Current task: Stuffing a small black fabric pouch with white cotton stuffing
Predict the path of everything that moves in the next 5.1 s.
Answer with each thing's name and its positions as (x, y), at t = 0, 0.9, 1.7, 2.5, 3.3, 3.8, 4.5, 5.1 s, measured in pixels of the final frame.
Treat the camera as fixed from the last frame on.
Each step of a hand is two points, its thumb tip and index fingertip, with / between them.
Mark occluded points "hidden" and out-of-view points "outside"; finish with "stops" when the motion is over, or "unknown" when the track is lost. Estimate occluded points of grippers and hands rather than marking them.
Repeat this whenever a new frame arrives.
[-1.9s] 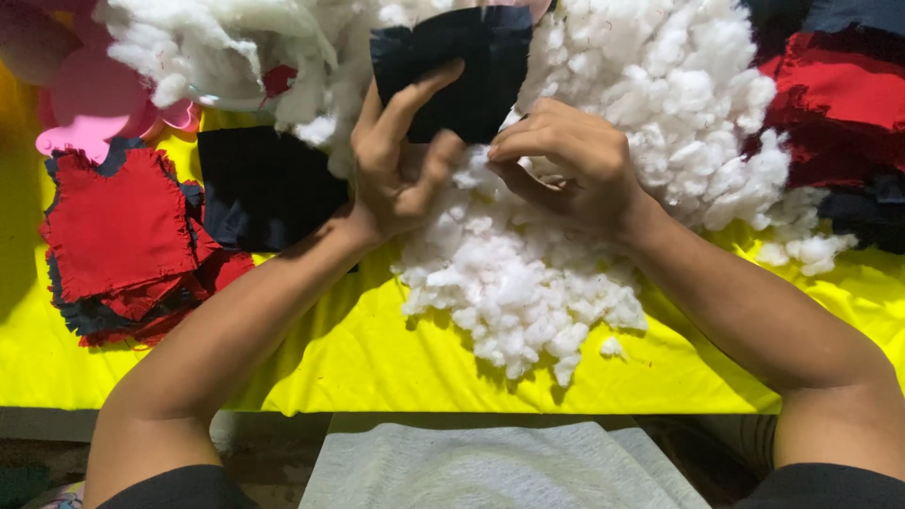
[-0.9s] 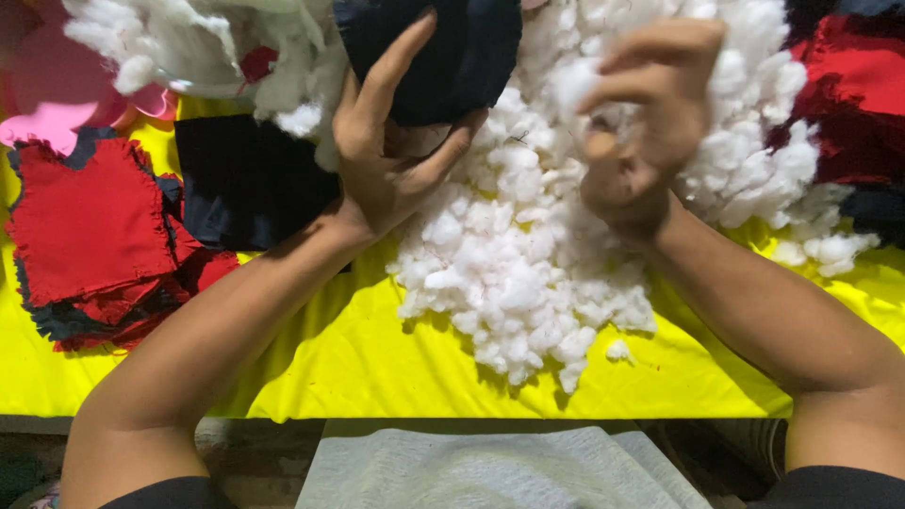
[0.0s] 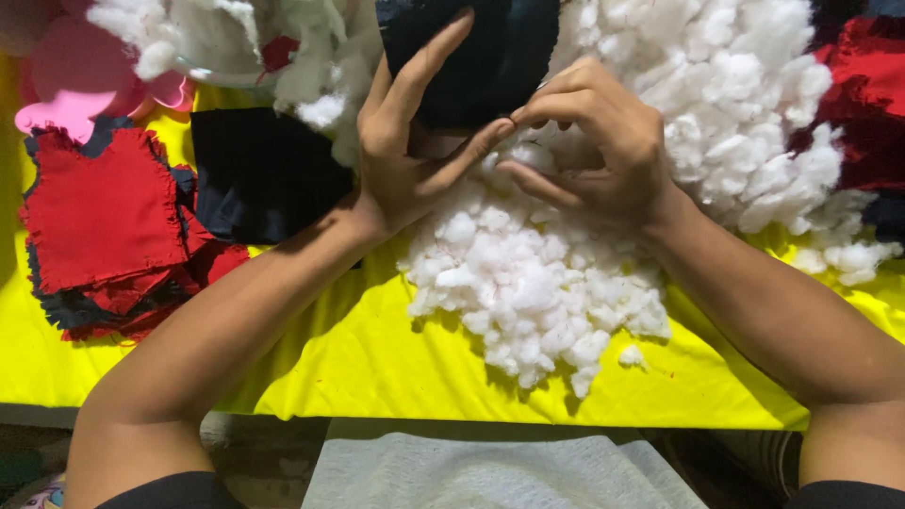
small black fabric pouch: (467, 59) (511, 88) (501, 118) (496, 117) (502, 120) (514, 143) (506, 149) (494, 152)
white cotton tuft: hidden (613, 65) (555, 114) (544, 113) hidden hidden hidden hidden
left hand: (503, 116)/(457, 27) (510, 135)/(504, 93) (505, 144)/(508, 126) (512, 139)/(504, 135) (487, 160)/(488, 145) (485, 160)/(512, 127) (493, 145)/(509, 129) (491, 148)/(511, 136)
right hand: (494, 162)/(523, 115) (626, 79)/(641, 67) (560, 124)/(577, 124) (554, 131)/(550, 119) (533, 139)/(529, 132) (542, 137)/(543, 110) (533, 154)/(557, 137) (529, 199)/(507, 166)

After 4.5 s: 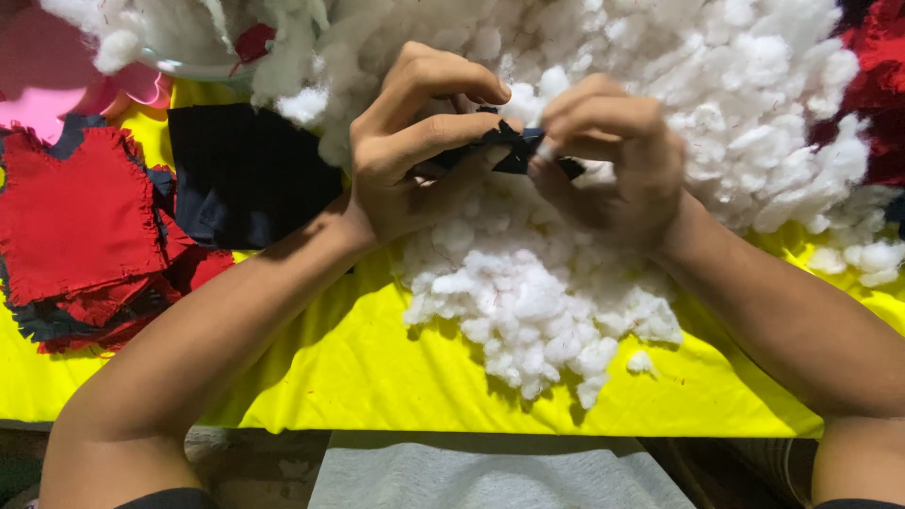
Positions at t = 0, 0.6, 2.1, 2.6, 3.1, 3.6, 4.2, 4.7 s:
small black fabric pouch: (509, 146) (495, 149) (472, 78) (492, 86) (481, 80) (471, 66) (471, 70) (474, 87)
left hand: (495, 142)/(513, 124) (493, 145)/(515, 132) (457, 94)/(455, 67) (492, 121)/(475, 52) (502, 101)/(467, 66) (489, 81)/(462, 60) (490, 93)/(461, 58) (510, 114)/(471, 79)
right hand: (538, 151)/(565, 131) (536, 202)/(509, 164) (530, 105)/(563, 84) (517, 114)/(529, 104) (546, 90)/(556, 93) (686, 80)/(707, 78) (555, 98)/(578, 78) (517, 155)/(586, 76)

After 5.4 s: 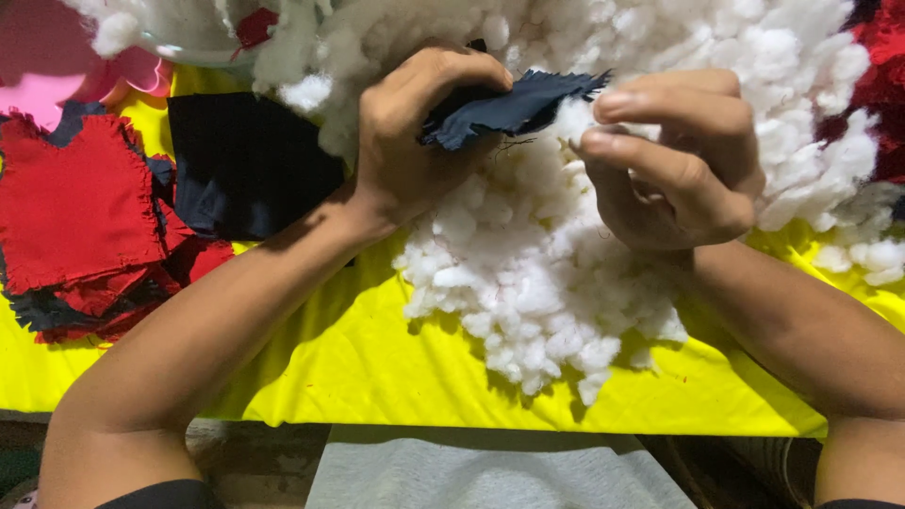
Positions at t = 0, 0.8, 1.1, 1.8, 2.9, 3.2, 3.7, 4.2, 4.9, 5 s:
small black fabric pouch: (509, 107) (512, 125) (505, 131) (508, 132) (525, 110) (505, 133) (501, 125) (521, 129) (529, 105) (531, 107)
white cotton tuft: (574, 122) (555, 131) (522, 122) hidden hidden hidden hidden hidden hidden hidden
left hand: (512, 106)/(503, 88) (525, 141)/(522, 107) (508, 182)/(524, 113) (493, 162)/(555, 84) (512, 159)/(539, 58) (499, 150)/(552, 75) (504, 181)/(552, 96) (528, 172)/(540, 67) (513, 125)/(526, 86) (513, 132)/(528, 85)
right hand: (587, 136)/(596, 134) (550, 147)/(574, 137) (537, 181)/(533, 125) (530, 142)/(534, 150) (551, 143)/(551, 132) (529, 187)/(527, 124) (544, 158)/(535, 95) (540, 140)/(566, 61) (559, 134)/(605, 19) (537, 142)/(585, 18)

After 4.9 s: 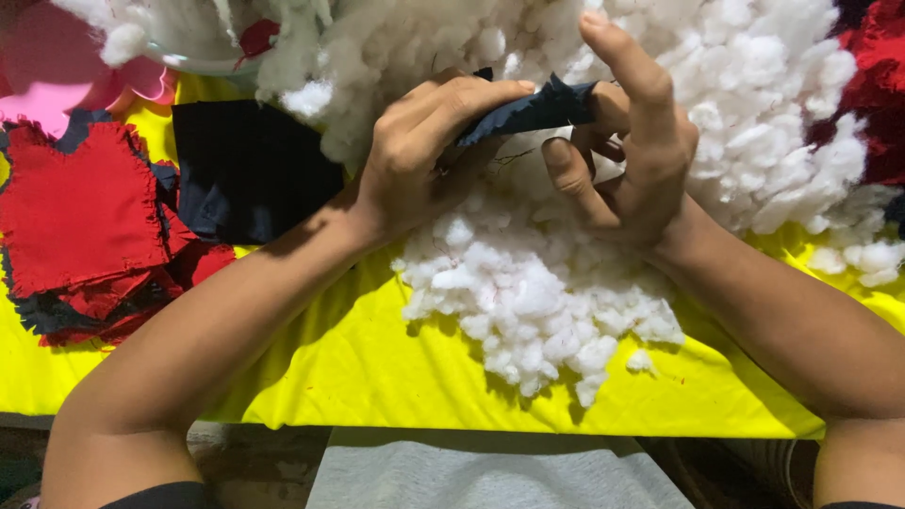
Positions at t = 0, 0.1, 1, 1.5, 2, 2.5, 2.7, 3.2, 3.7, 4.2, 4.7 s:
small black fabric pouch: (526, 110) (528, 112) (486, 94) (499, 91) (499, 87) (503, 102) (499, 111) (505, 106) (513, 123) (509, 118) (515, 112)
white cotton tuft: hidden hidden hidden hidden (614, 126) (603, 99) (587, 103) (585, 129) (606, 107) (567, 115) hidden
left hand: (510, 130)/(523, 92) (510, 136)/(525, 91) (479, 126)/(445, 87) (531, 180)/(450, 84) (508, 125)/(446, 65) (493, 114)/(459, 95) (492, 120)/(464, 107) (492, 111)/(462, 104) (490, 133)/(470, 114) (487, 129)/(468, 111) (479, 125)/(471, 109)
right hand: (555, 138)/(598, 27) (534, 146)/(579, 26) (521, 128)/(519, 120) (525, 132)/(550, 135) (608, 146)/(634, 142) (612, 111)/(617, 104) (598, 119)/(595, 112) (591, 122)/(602, 132) (606, 104)/(636, 119) (574, 119)/(583, 116) (567, 140)/(552, 106)

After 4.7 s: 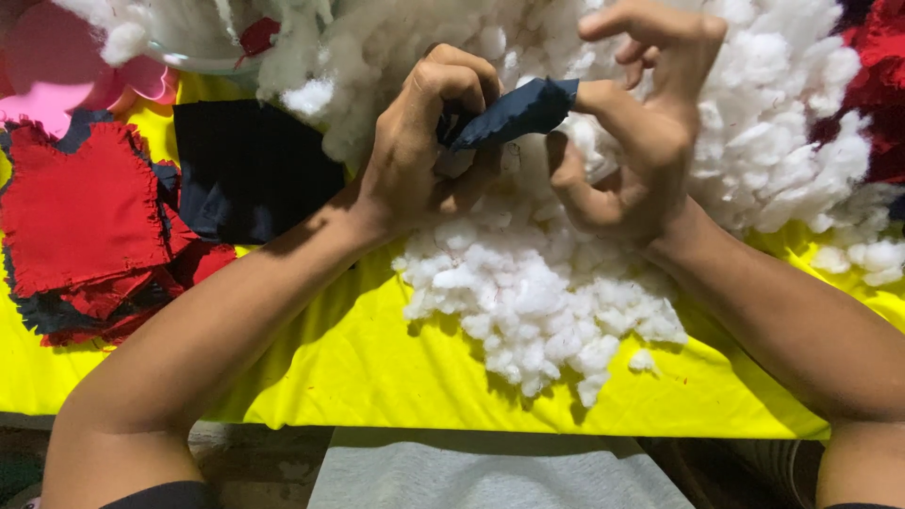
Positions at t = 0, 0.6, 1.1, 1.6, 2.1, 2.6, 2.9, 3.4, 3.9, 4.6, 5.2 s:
small black fabric pouch: (516, 112) (511, 115) (513, 120) (528, 139) (532, 120) (520, 112) (530, 122) (516, 111) (520, 116) (516, 111) (507, 107)
left hand: (481, 125)/(472, 109) (500, 124)/(470, 110) (494, 129)/(488, 104) (508, 139)/(502, 118) (497, 121)/(499, 104) (490, 111)/(488, 94) (496, 108)/(491, 102) (481, 105)/(480, 90) (484, 108)/(489, 94) (480, 106)/(482, 91) (470, 102)/(470, 70)
right hand: (569, 140)/(554, 106) (522, 118)/(561, 118) (503, 154)/(537, 130) (516, 157)/(541, 168) (555, 135)/(532, 138) (545, 141)/(584, 165) (551, 147)/(562, 164) (545, 144)/(584, 165) (551, 154)/(587, 170) (532, 157)/(581, 165) (526, 149)/(580, 157)

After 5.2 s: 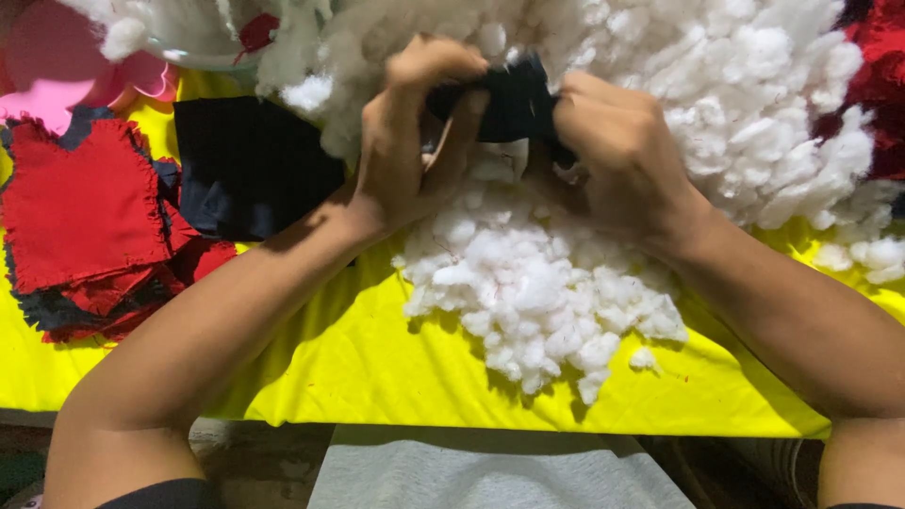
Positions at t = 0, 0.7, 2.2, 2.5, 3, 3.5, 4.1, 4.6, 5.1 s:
small black fabric pouch: (506, 103) (431, 36) (520, 69) (519, 65) (518, 67) (520, 69) (521, 72) (520, 74) (524, 78)
white cotton tuft: hidden hidden hidden hidden hidden (597, 80) (592, 86) (579, 84) (588, 117)
left hand: (470, 98)/(469, 65) (467, 91)/(471, 17) (495, 130)/(500, 105) (495, 139)/(486, 120) (505, 148)/(495, 127) (512, 154)/(498, 122) (508, 155)/(500, 127) stops
right hand: (525, 146)/(579, 153) (491, 134)/(513, 102) (528, 173)/(539, 103) (530, 114)/(539, 109) (654, 86)/(644, 15) (605, 108)/(603, 88) (589, 83)/(604, 70) (588, 86)/(592, 85) (561, 131)/(596, 111)

